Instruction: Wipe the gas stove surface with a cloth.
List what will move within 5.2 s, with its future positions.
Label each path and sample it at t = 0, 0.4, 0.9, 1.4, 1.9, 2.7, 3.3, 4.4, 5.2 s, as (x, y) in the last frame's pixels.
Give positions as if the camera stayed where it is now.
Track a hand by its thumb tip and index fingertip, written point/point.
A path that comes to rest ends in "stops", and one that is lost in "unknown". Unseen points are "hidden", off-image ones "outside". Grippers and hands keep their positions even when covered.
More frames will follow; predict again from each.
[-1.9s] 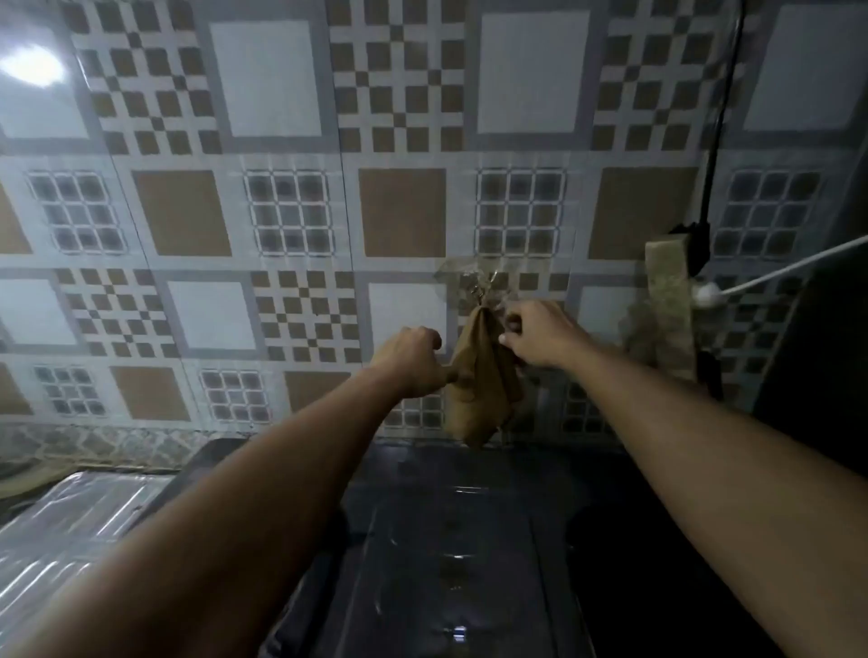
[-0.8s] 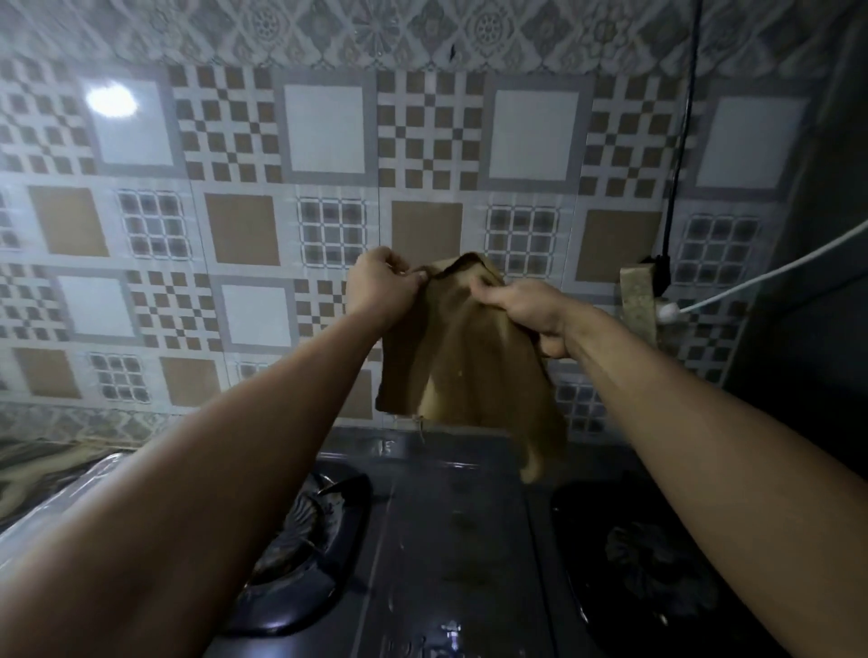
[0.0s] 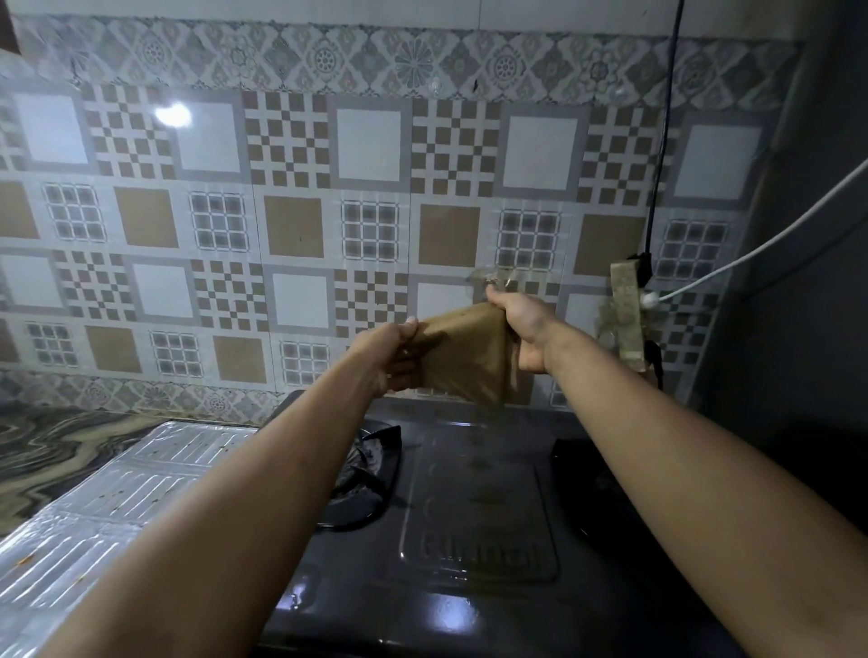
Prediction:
brown cloth: (465, 353) (462, 366) (476, 381) (476, 370) (468, 410) (477, 425) (404, 416) hidden (395, 414)
left hand: (423, 326)/(421, 343) (428, 291)/(398, 300) (430, 333)/(424, 309) (419, 319)/(421, 324) (471, 340)/(467, 355) (374, 392)/(360, 402) (299, 415)/(256, 406) (296, 420)/(239, 402) (292, 418)/(236, 408)
right hand: (484, 286)/(472, 313) (503, 311)/(516, 324) (558, 336)/(544, 328) (531, 322)/(533, 332) (498, 336)/(470, 357) (477, 380)/(479, 382) (394, 408)/(403, 389) (255, 420)/(250, 409) (390, 418)/(386, 395)

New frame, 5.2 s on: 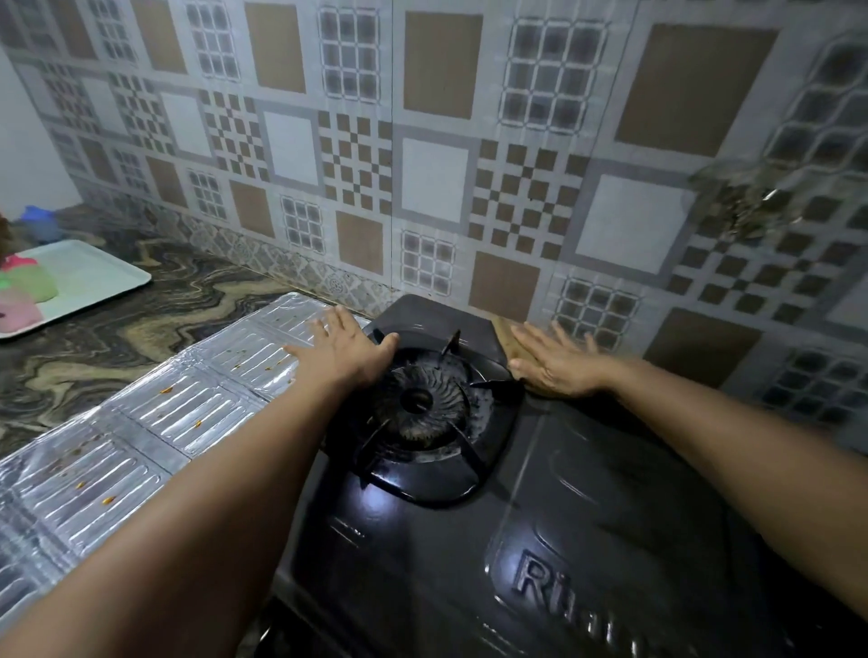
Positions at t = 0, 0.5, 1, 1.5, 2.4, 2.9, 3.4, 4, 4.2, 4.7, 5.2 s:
brown cloth: (521, 355) (537, 402) (565, 376) (604, 390) (804, 453) outside outside outside outside outside outside
left hand: (394, 332)/(339, 303) (392, 333)/(347, 307) (505, 354)/(492, 316) (548, 378)/(543, 333) (726, 421)/(693, 378) outside/(838, 413) outside outside outside outside outside
right hand: (513, 361)/(514, 326) (527, 408)/(529, 366) (559, 367)/(578, 345) (587, 387)/(617, 360) (773, 461)/(791, 416) outside outside outside outside outside outside

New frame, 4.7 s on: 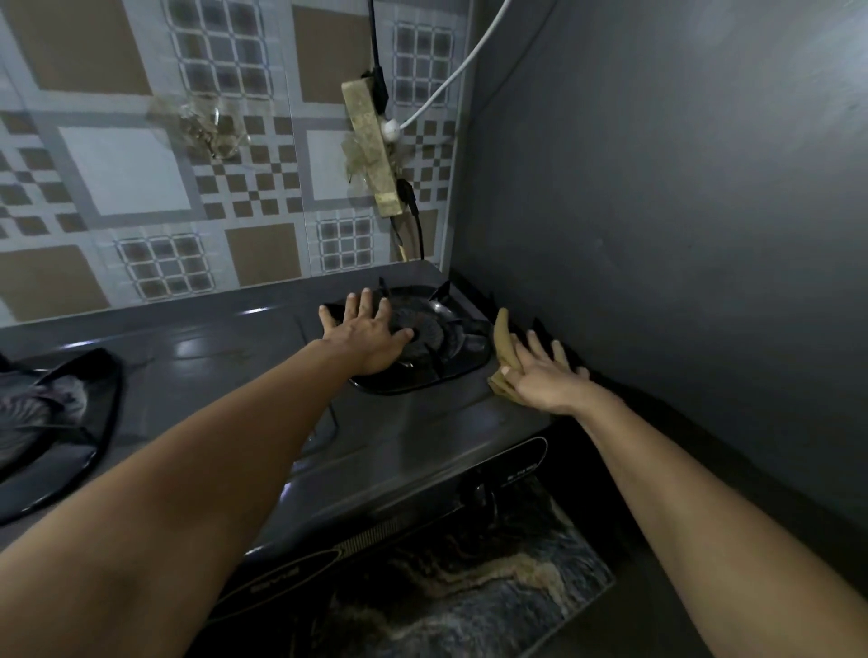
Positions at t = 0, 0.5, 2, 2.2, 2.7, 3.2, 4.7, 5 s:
brown cloth: (507, 361) (499, 395) (456, 412) (428, 432) (520, 397) (360, 445) (198, 347) (161, 359)
left hand: (410, 328)/(384, 296) (399, 333)/(379, 302) (399, 330)/(379, 305) (399, 329)/(376, 305) (403, 328)/(377, 305) (330, 316)/(301, 294) (112, 336)/(68, 318) (99, 332)/(49, 312)
right hand: (500, 366)/(510, 334) (503, 389)/(517, 357) (450, 402)/(469, 367) (428, 420)/(441, 382) (519, 399)/(559, 381) (349, 453)/(391, 395) (162, 346)/(207, 304) (111, 360)/(116, 321)

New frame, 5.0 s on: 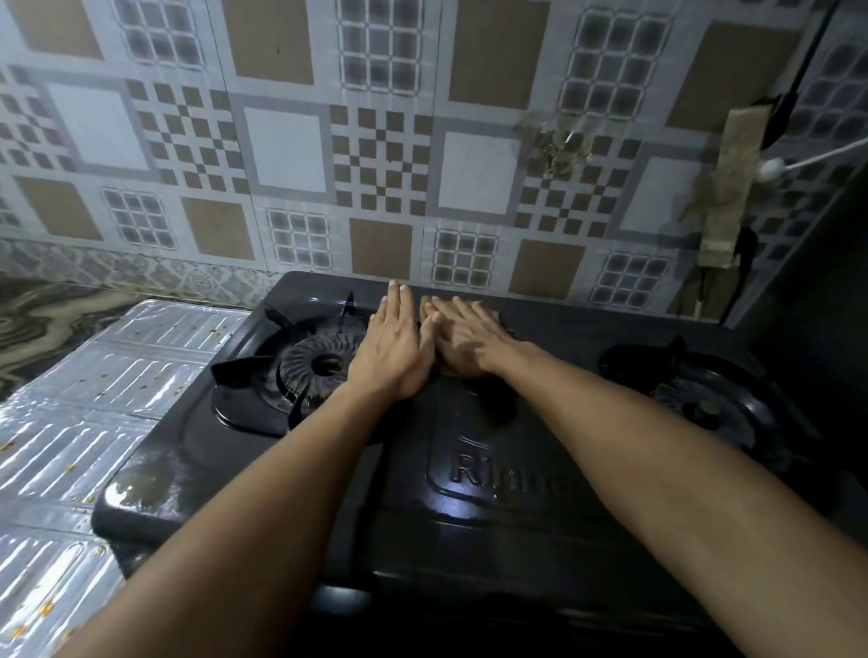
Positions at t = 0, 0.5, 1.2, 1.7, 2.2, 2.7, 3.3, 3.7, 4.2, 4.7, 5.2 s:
brown cloth: (450, 346) (535, 349) (529, 370) (440, 409) (539, 440) (448, 423) (444, 342) (432, 318) (330, 290) (242, 315) (158, 389)
left hand: (435, 314)/(403, 284) (437, 315)/(403, 289) (434, 312)/(401, 287) (433, 313)/(403, 289) (442, 319)/(409, 291) (344, 329)/(308, 294) (297, 347)/(220, 327) (301, 335)/(222, 322) (314, 342)/(222, 314) (275, 355)/(194, 324) (59, 389)/outside
right hand: (422, 335)/(428, 301) (535, 324)/(572, 312) (521, 359)/(549, 334) (418, 412)/(425, 365) (525, 439)/(538, 392) (434, 421)/(448, 375) (429, 323)/(436, 298) (397, 299)/(405, 277) (308, 285)/(299, 272) (234, 319)/(252, 315) (170, 387)/(174, 374)

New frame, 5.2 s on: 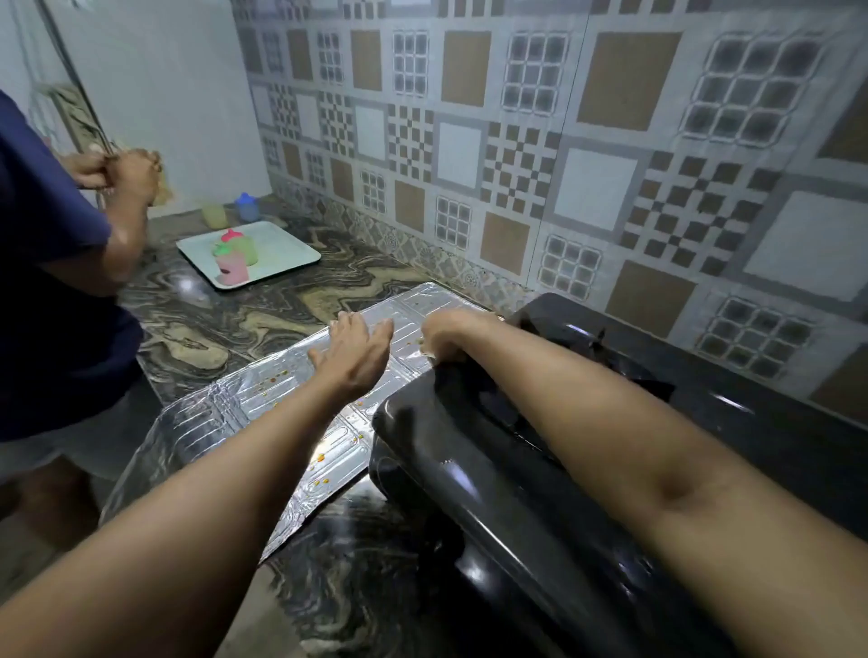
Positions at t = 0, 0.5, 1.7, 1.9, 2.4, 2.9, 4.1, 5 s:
brown cloth: (429, 347) (482, 343) (416, 455) (396, 419) (557, 486) (576, 589) (764, 496) (651, 512)
left hand: (387, 322)/(354, 314) (365, 340)/(380, 357) (352, 382)/(382, 418) (357, 380)/(379, 416) (419, 374)/(413, 386) (543, 415)/(550, 403) (598, 397)/(590, 399) (639, 399)/(633, 378)
right hand: (437, 349)/(440, 341) (426, 350)/(439, 356) (426, 491)/(414, 444) (401, 444)/(405, 403) (558, 527)/(577, 478) (544, 640)/(582, 564) (748, 496)/(783, 478) (640, 548)/(634, 481)

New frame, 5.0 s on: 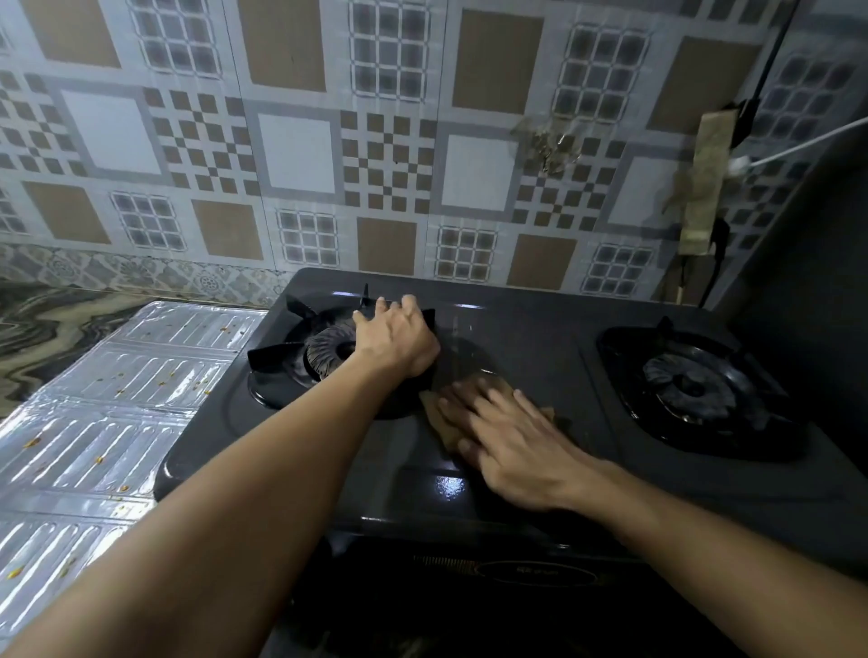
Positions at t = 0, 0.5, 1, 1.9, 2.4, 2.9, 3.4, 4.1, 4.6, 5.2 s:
brown cloth: (458, 410) (524, 310) (542, 323) (473, 415) (499, 438) (562, 459) (407, 461) (597, 493) (817, 496) (805, 480)
left hand: (417, 331)/(405, 316) (433, 321)/(422, 316) (430, 326)/(418, 313) (431, 323)/(415, 301) (439, 326)/(426, 314) (405, 359)/(397, 349) (381, 381)/(383, 361) (503, 412)/(486, 367) (630, 487)/(608, 439) (625, 480)/(609, 432)
right hand: (463, 440)/(439, 395) (525, 313)/(530, 299) (538, 335)/(558, 319) (456, 433)/(460, 401) (475, 457)/(482, 419) (572, 485)/(579, 449) (379, 478)/(403, 440) (596, 526)/(598, 473) (834, 509)/(827, 483) (811, 491)/(787, 475)

